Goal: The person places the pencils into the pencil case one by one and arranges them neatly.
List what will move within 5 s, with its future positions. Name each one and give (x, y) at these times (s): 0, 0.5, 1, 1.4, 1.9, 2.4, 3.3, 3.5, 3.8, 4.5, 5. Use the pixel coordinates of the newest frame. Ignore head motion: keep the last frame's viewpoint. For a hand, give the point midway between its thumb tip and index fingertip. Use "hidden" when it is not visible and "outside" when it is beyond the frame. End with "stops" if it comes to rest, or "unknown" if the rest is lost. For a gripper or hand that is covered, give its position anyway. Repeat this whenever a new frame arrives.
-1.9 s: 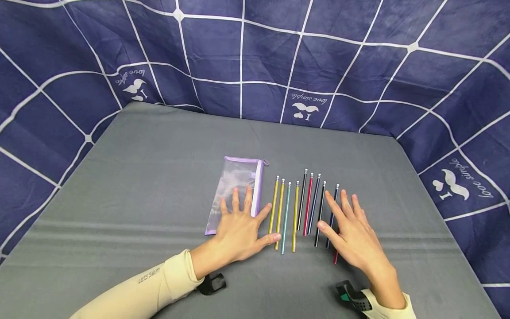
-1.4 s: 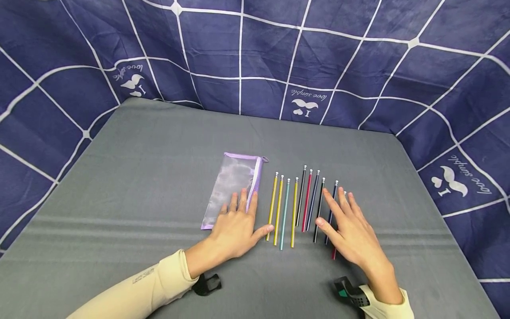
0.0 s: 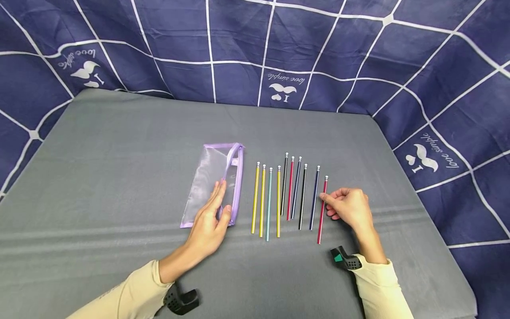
red pencil: (323, 210) (322, 210) (327, 207) (322, 202) (311, 198) (300, 197) (283, 190) (280, 188) (276, 186) (258, 184) (247, 180)
right hand: (324, 199) (321, 207) (326, 203) (321, 198) (309, 193) (298, 192) (282, 185) (279, 183) (274, 181) (256, 180) (244, 176)

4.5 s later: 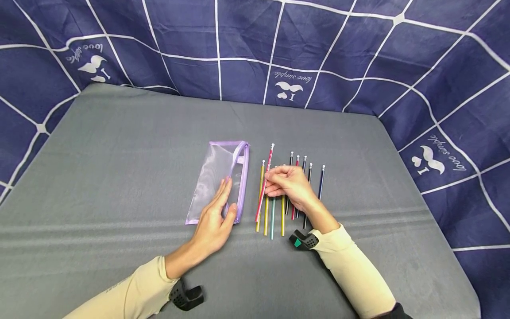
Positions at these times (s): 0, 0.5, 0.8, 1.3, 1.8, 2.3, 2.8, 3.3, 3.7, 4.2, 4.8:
red pencil: (265, 183) (253, 179) (247, 178) (239, 180) (229, 180) (218, 180) stops
right hand: (262, 178) (250, 174) (243, 176) (235, 179) (233, 180) (234, 178) (237, 177) (244, 178) (249, 177) (258, 179) (272, 180)

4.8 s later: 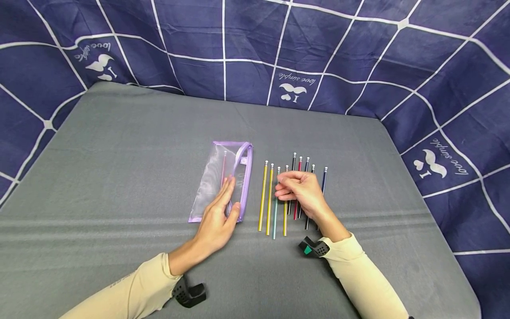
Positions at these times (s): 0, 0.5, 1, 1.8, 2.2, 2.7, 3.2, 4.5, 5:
dark blue pencil: (322, 198) (322, 198) (322, 198) (322, 198) (322, 199) (322, 200) (322, 200) (322, 192) (312, 188)
right hand: (276, 180) (289, 182) (308, 179) (323, 188) (321, 192) (322, 194) (323, 194) (324, 185) (314, 180)

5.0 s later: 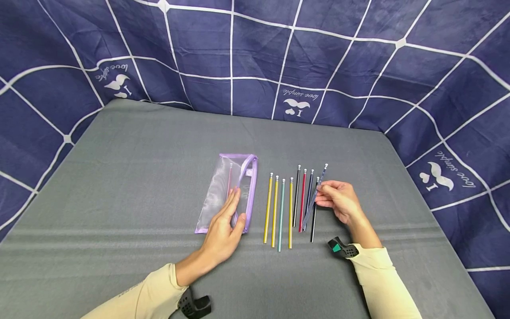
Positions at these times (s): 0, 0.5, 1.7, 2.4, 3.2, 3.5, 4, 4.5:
dark blue pencil: (316, 198) (302, 192) (276, 187) (257, 187) hidden hidden hidden hidden
right hand: (319, 190) (306, 185) (279, 181) (256, 184) (243, 189) (245, 190) (247, 188) (249, 187)

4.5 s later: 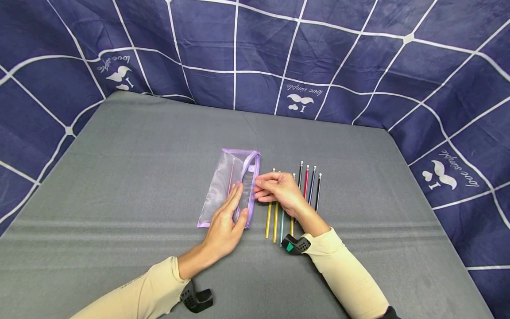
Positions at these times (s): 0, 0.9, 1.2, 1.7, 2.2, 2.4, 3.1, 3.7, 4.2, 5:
right hand: (252, 183) (262, 185) (269, 186) (280, 187) (292, 189) (299, 190) (316, 188) (317, 199) (316, 202) (316, 204)

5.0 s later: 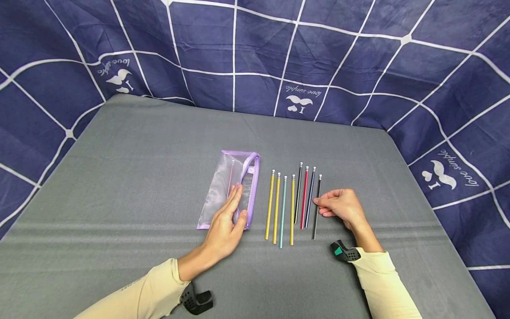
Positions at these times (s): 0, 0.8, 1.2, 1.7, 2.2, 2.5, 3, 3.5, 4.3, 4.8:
black pencil: (317, 206) (318, 207) (319, 206) (317, 202) (313, 198) (309, 196) (300, 193) (288, 189) (269, 185) (257, 185)
right hand: (316, 205) (318, 204) (319, 203) (317, 198) (313, 195) (309, 192) (300, 189) (289, 185) (270, 182) (256, 185)

